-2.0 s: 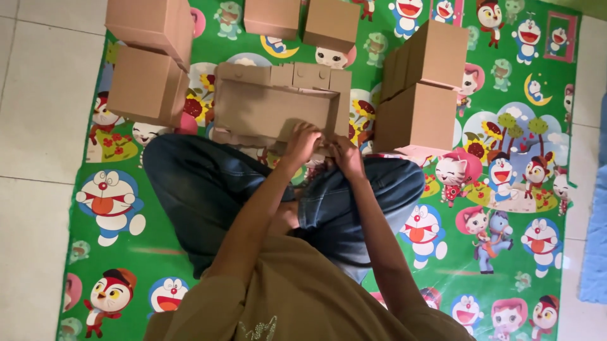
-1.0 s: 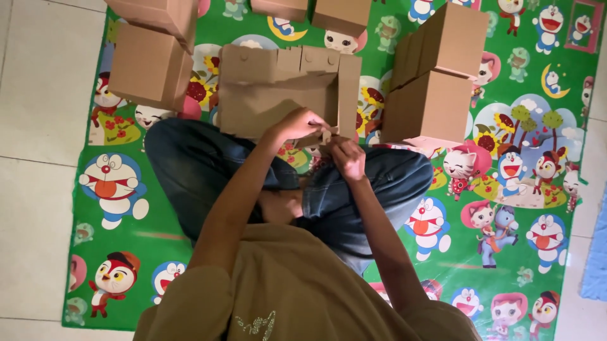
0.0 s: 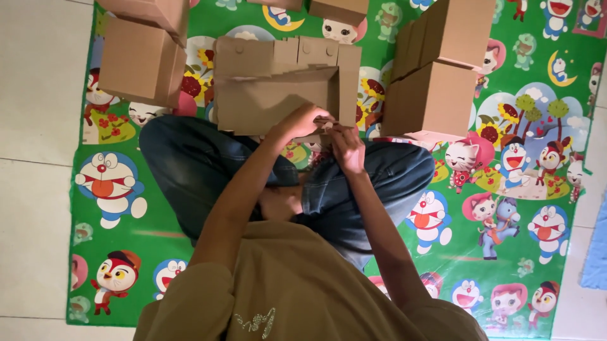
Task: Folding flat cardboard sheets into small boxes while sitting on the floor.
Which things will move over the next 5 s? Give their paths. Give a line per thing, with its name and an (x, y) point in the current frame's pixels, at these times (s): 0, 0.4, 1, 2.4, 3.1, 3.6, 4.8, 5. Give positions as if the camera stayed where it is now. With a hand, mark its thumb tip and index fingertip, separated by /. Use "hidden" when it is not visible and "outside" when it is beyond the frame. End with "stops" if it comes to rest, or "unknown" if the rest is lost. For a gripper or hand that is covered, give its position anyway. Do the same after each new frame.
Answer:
left hand: (325, 127)/(331, 121) (326, 124)/(330, 123) (321, 124)/(329, 127) (321, 125)/(330, 129) (323, 131)/(328, 131) (324, 141)/(327, 124) (320, 138)/(316, 139) (320, 135)/(315, 136)
right hand: (330, 130)/(328, 130) (331, 130)/(332, 134) (325, 135)/(330, 141) (325, 138)/(327, 143) (322, 137)/(325, 142) (326, 130)/(332, 136) stops

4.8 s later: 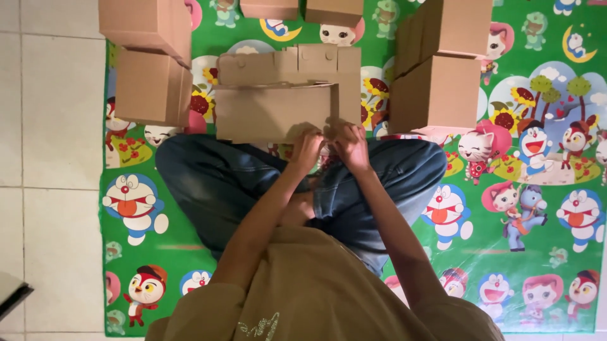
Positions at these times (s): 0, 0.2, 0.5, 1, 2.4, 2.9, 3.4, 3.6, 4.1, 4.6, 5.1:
brown cardboard box blank: (277, 114) (277, 113) (277, 108) (277, 105) (306, 137) (306, 137) (306, 137) (306, 137) (306, 137) (296, 120) (294, 122)
right hand: (329, 140)/(335, 140) (327, 141)/(333, 140) (326, 138)/(331, 137) (326, 137)/(333, 135) (442, 227)/(434, 233) (390, 195)/(385, 200) (542, 321)/(522, 332) (563, 330)/outside (343, 105)/(353, 82) (346, 114)/(358, 98) (343, 90)/(342, 89)

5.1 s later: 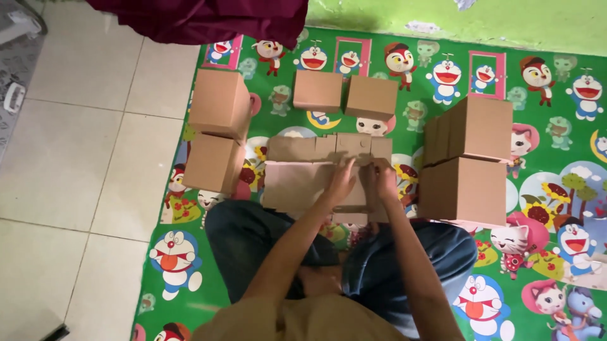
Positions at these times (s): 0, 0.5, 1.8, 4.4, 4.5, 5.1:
brown cardboard box blank: (321, 187) (318, 185) (303, 190) (333, 202) (330, 202) (335, 191)
left hand: (355, 176)/(355, 155) (345, 153)/(344, 149) (356, 180)/(353, 185) unknown
right hand: (370, 165)/(370, 164) (364, 175)/(363, 170) (356, 176)/(355, 175) (354, 215)/(363, 207) (350, 217)/(360, 208) (385, 201)/(408, 194)

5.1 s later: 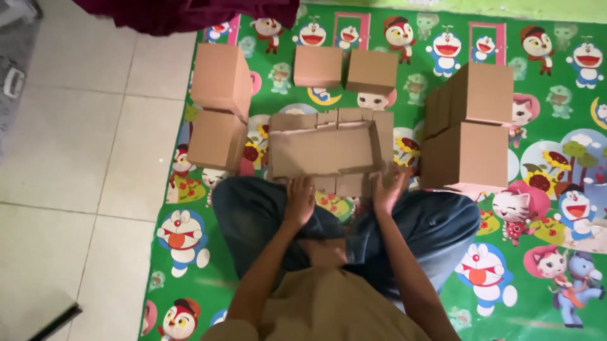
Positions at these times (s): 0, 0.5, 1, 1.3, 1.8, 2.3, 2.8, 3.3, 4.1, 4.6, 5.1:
brown cardboard box blank: (324, 152) (320, 153) (315, 158) (318, 161) (317, 161) (313, 163) (310, 164) (314, 163) (320, 159) (317, 155) (304, 165)
left hand: (314, 192)/(314, 179) (324, 180)/(323, 177) (319, 174)/(318, 174) (331, 180)/(334, 179) (333, 182)/(335, 178) (328, 185)/(329, 179) (334, 194)/(330, 185) (327, 181)/(324, 185) (325, 191)/(326, 186) (321, 193)/(324, 182) (335, 160)/(337, 162)
right hand: (375, 170)/(397, 162) (348, 173)/(342, 181) (339, 186)/(343, 194) (340, 187)/(343, 191) (338, 187)/(343, 189) (330, 192)/(334, 190) (331, 190)/(329, 186) (349, 198)/(347, 183) (359, 181)/(371, 162) (351, 164)/(349, 157) (347, 178)/(341, 169)

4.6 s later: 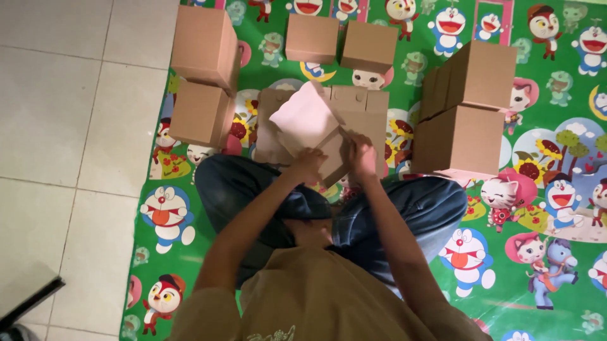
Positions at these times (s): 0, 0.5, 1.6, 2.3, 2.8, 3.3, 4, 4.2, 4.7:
brown cardboard box blank: (315, 132) (301, 143) (306, 154) (301, 150) (301, 155) (302, 150) (300, 150) (302, 147) (306, 145)
left hand: (318, 171)/(321, 160) (335, 139)/(336, 142) (329, 140)/(327, 137) (315, 131)/(314, 130) (330, 150)/(331, 147) (334, 150)/(330, 144) (325, 145)/(326, 146) (333, 144)/(331, 146) (336, 157)/(334, 155)
right hand: (350, 143)/(349, 135) (346, 158)/(340, 149) (351, 148)/(351, 146) (346, 153)/(343, 151) (339, 142)/(338, 142) (345, 150)/(343, 152) (342, 147)/(339, 146) (344, 147)/(341, 147) (336, 147)/(337, 147)

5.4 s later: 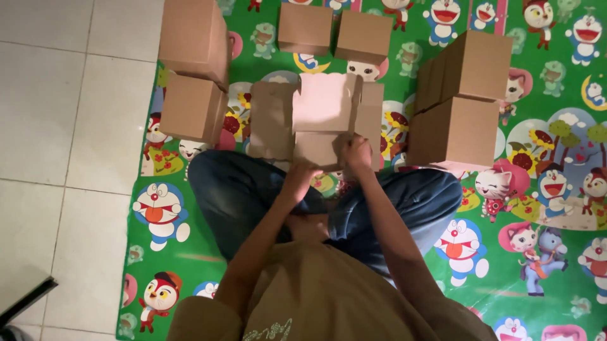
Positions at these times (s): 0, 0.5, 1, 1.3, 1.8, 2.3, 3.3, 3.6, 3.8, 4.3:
brown cardboard box blank: (324, 123) (327, 127) (317, 133) (311, 136) stops
left hand: (315, 173)/(320, 171) (338, 149)/(333, 142) (347, 119)/(348, 116) (330, 114)/(330, 107) (341, 129)/(340, 126) (345, 135)/(340, 131) (340, 134)/(333, 126) (342, 133)/(339, 130) (342, 131)/(338, 126) (312, 144)/(316, 140)
right hand: (342, 142)/(349, 145) (354, 123)/(357, 114) (349, 134)/(352, 123) (353, 125)/(355, 122) (349, 125)/(350, 122) (347, 132)/(348, 128) (340, 143)/(345, 134) (342, 137)/(349, 121) (345, 135)/(349, 125) (348, 124)/(349, 123)

